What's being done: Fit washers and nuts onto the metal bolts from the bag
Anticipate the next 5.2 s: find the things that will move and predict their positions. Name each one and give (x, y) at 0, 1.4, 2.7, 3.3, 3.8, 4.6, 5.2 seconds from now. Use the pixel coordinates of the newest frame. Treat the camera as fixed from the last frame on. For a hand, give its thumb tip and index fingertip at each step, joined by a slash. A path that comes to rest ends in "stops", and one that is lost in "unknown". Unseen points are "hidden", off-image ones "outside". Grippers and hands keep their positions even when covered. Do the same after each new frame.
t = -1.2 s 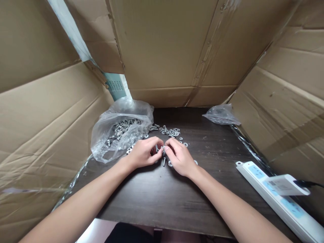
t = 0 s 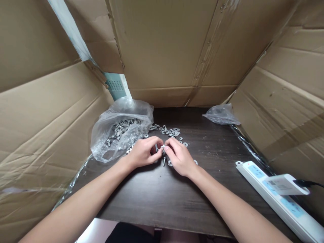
right hand: (166, 146)/(166, 150) (165, 146)/(166, 152) (165, 145)/(169, 154) (168, 140)/(172, 153) (168, 141)/(169, 150) (168, 143)/(169, 149) (169, 139)/(173, 153)

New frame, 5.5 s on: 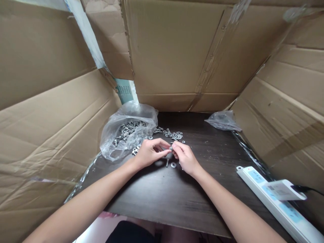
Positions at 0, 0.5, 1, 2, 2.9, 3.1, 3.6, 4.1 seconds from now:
metal bolt with washer and nut: (171, 148) (170, 149) (170, 150) (171, 150) (162, 140) (130, 117) hidden hidden
left hand: (171, 152)/(170, 148) (170, 151)/(169, 148) (171, 152)/(170, 150) (171, 153)/(170, 151) (161, 141)/(159, 139) (131, 118)/(129, 118) (159, 145)/(159, 143) (153, 140)/(154, 136)
right hand: (172, 144)/(174, 154) (171, 144)/(176, 155) (171, 143)/(177, 157) (173, 143)/(177, 155) (174, 142)/(172, 152) (180, 139)/(178, 148) (172, 144)/(170, 136) (173, 144)/(172, 144)

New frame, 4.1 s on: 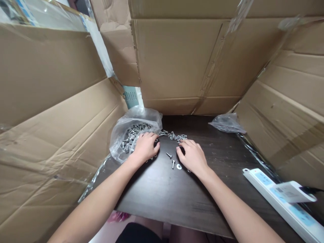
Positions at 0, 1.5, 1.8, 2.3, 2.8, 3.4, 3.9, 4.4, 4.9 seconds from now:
silver metal bolt: hidden (173, 151) (171, 146) (172, 145) (172, 145) (174, 145) (174, 144) (167, 142) (168, 144)
left hand: (159, 143)/(159, 138) (166, 149)/(167, 149) (170, 147)/(173, 147) (171, 145)/(172, 143) (170, 145)/(172, 144) (172, 146)/(175, 145) (177, 146)/(173, 143) (166, 145)/(169, 142) (168, 146)/(169, 145)
right hand: (179, 147)/(178, 146) (175, 151)/(174, 152) (175, 149)/(172, 149) (173, 149)/(170, 146) (172, 149)/(172, 149) (174, 146)/(176, 143) (176, 148)/(174, 149) (177, 161)/(172, 162) (189, 166)/(189, 164)

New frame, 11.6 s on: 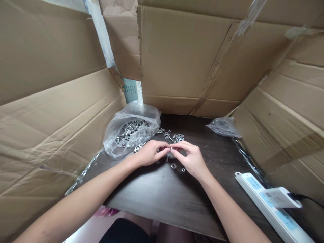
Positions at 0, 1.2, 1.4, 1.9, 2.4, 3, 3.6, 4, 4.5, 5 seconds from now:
left hand: (171, 150)/(171, 152) (169, 145)/(170, 146) (168, 145)/(169, 146) (169, 151)/(171, 150) (170, 150)/(172, 148) (169, 149)/(171, 148) (170, 152)/(173, 148) (170, 152)/(175, 148) (168, 146)/(170, 145) (168, 151)/(172, 146)
right hand: (171, 149)/(168, 147) (167, 154)/(176, 166) (169, 151)/(176, 155) (171, 148)/(174, 154) (175, 144)/(180, 159) (178, 142)/(176, 152) (172, 149)/(175, 156) (174, 146)/(179, 159) (168, 152)/(167, 152) (170, 149)/(172, 148)

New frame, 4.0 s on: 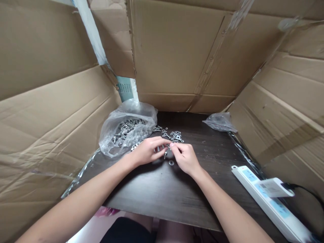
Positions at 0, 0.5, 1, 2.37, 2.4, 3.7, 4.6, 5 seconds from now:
right hand: (170, 144)/(176, 156) (165, 150)/(165, 149) (167, 146)/(169, 145) (166, 145)/(166, 142) (166, 145)/(166, 142) (167, 145)/(167, 146) (170, 144)/(170, 148) (169, 148)/(169, 147)

